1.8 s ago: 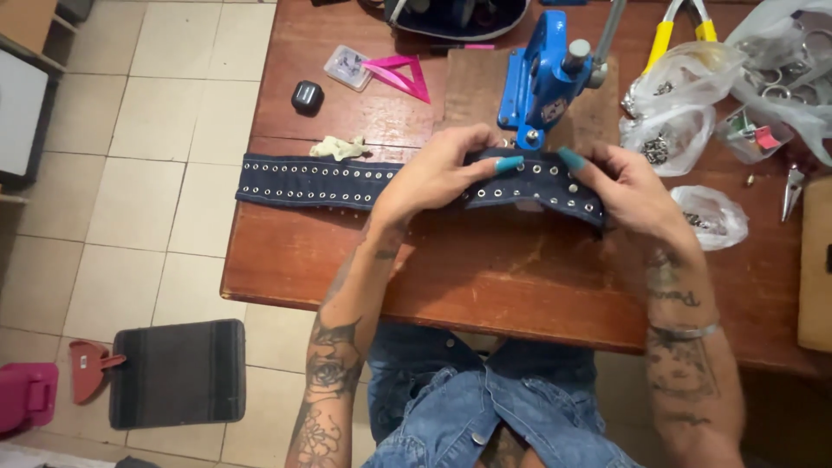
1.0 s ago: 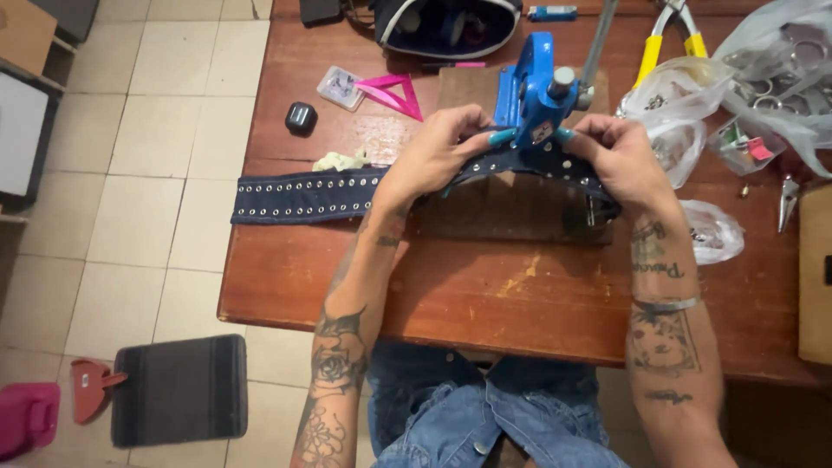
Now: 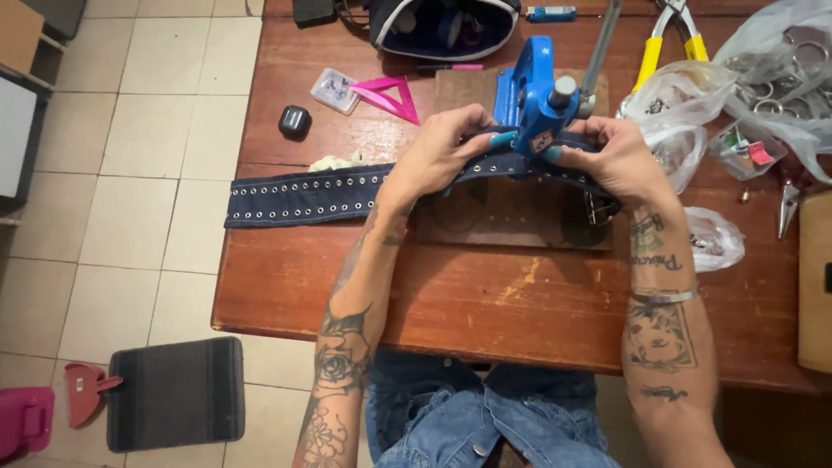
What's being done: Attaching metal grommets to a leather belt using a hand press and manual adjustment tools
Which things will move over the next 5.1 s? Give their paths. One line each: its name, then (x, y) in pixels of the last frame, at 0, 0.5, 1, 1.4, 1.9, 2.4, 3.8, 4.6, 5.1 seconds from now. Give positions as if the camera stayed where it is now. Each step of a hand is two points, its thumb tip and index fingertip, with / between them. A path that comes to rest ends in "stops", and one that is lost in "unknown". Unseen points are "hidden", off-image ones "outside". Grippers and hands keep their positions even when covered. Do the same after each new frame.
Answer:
dark denim belt with metal grommets: (383, 189) (404, 182) (421, 184) (421, 186) (413, 186) stops
left hand: (497, 140)/(494, 134) (517, 182)/(529, 136) (521, 165)/(533, 152) (523, 167)/(535, 152) (520, 166)/(527, 150) stops
right hand: (545, 153)/(558, 139) (542, 162)/(559, 141) (725, 133)/(747, 105) (694, 90)/(697, 76) (641, 108)/(652, 105) (700, 108)/(706, 92) (691, 120)/(690, 120) (727, 88)/(719, 70) (586, 159)/(588, 150)

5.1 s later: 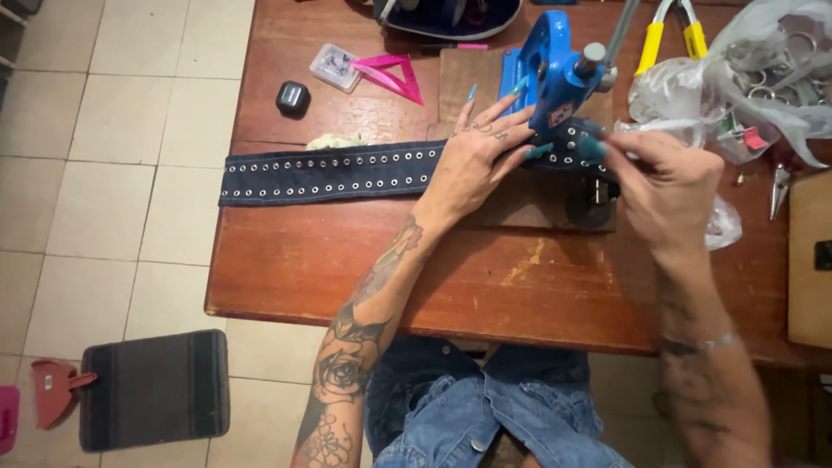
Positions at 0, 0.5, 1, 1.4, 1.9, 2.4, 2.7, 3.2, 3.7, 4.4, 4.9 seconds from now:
small metal rivet cap: hidden hidden hidden (610, 209) (529, 245) hidden hidden hidden hidden hidden hidden
left hand: (531, 150)/(537, 134) (530, 148)/(535, 132) (529, 152)/(536, 130) (452, 179)/(473, 148) (509, 257)/(532, 235) (513, 250)/(544, 217) (504, 211)/(491, 162) (531, 164)/(534, 124) (527, 180)/(532, 122) (514, 172)/(527, 122) (520, 167)/(527, 122)
right hand: (604, 139)/(608, 130) (604, 139)/(618, 141) (620, 139)/(608, 152) (622, 189)/(616, 202) (528, 250)/(560, 246) (538, 247)/(554, 240) (596, 192)/(581, 204) (568, 133)/(567, 154) (546, 133)/(546, 151) (536, 127)/(550, 152) (544, 132)/(549, 155)

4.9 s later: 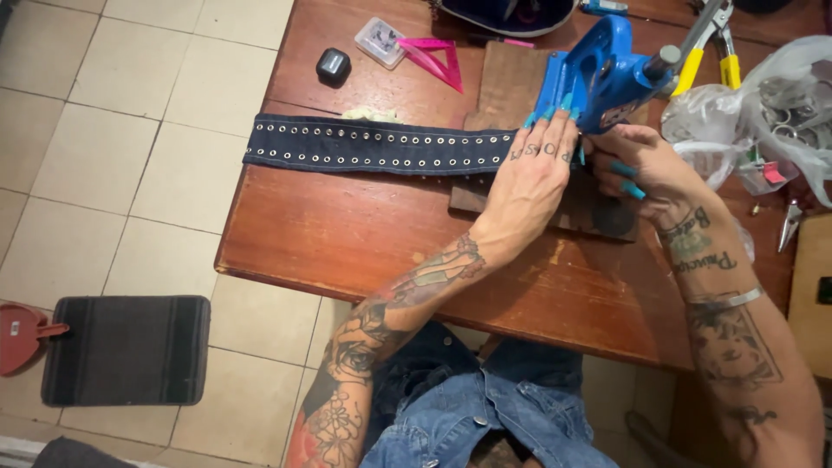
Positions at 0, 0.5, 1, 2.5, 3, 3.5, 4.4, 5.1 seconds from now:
right hand: (590, 131)/(591, 154) (592, 124)/(603, 150) (587, 134)/(592, 157) (589, 133)/(594, 156) (589, 134)/(612, 122) (585, 137)/(593, 139) (610, 150)/(616, 144) (601, 203)/(609, 205)

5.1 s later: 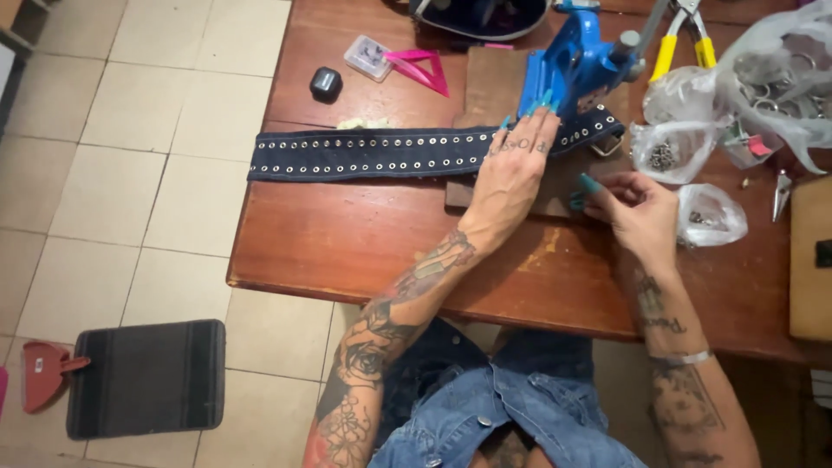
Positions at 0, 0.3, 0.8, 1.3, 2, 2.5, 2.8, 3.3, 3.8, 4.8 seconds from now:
left hand: (532, 156)/(553, 117) (532, 155)/(554, 116) (548, 147)/(557, 113) (543, 146)/(555, 113) (540, 146)/(556, 112) (542, 148)/(554, 114) (543, 148)/(556, 114) (545, 146)/(556, 114) (559, 155)/(555, 114) (577, 190)/(553, 119)
right hand: (588, 187)/(596, 189) (590, 184)/(601, 176) (562, 201)/(566, 188) (588, 135)/(582, 149) (569, 122)/(564, 135) (567, 122)/(567, 140) (571, 118)/(569, 137) (567, 123)/(568, 140) (564, 119)/(557, 131) (569, 116)/(564, 126)

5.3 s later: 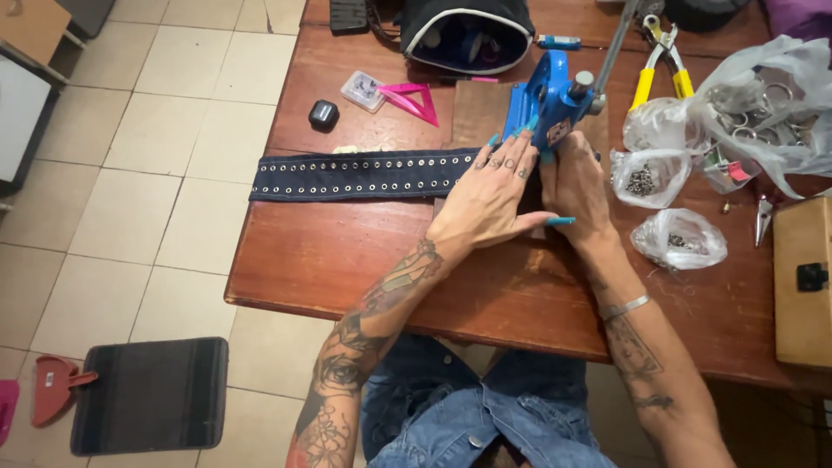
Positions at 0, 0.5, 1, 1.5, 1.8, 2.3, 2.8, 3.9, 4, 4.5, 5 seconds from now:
dark denim belt with metal grommets: (432, 173) (432, 171) (429, 167) (411, 171) (415, 169) (419, 168) (429, 175) (439, 156) (437, 158) stops
left hand: (556, 222)/(536, 143) (557, 219)/(537, 142) (555, 212)/(533, 139) (541, 199)/(537, 139) (518, 186)/(535, 146) (523, 186)/(535, 145) (538, 180)/(534, 136) (532, 154)/(543, 138) (531, 153)/(544, 137) (533, 153)/(545, 137) (526, 154)/(546, 134)
right hand: (546, 149)/(554, 147) (542, 155)/(546, 137) (537, 156)/(535, 151) (537, 152)/(545, 151) (539, 152)/(549, 153) (535, 156)/(538, 151) (588, 195)/(595, 187) (566, 215)/(559, 205) (567, 214)/(570, 201) (573, 146)/(559, 139) (572, 163)/(557, 149)

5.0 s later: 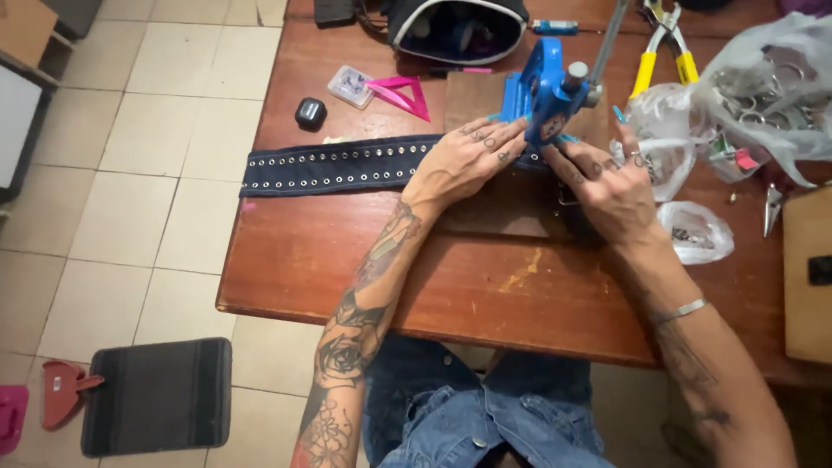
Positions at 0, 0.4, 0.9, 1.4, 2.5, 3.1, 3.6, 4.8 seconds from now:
left hand: (513, 151)/(534, 129) (513, 156)/(535, 137) (523, 163)/(529, 132) (514, 159)/(526, 135) (508, 163)/(518, 130) (507, 163)/(515, 143) (510, 157)/(520, 138) (501, 152)/(515, 134)
right hand: (561, 160)/(545, 145) (585, 144)/(590, 124) (526, 149)/(530, 141) (521, 146)/(548, 129) (538, 144)/(546, 140) (527, 153)/(534, 145) (540, 148)/(543, 142) (532, 144)/(541, 139)

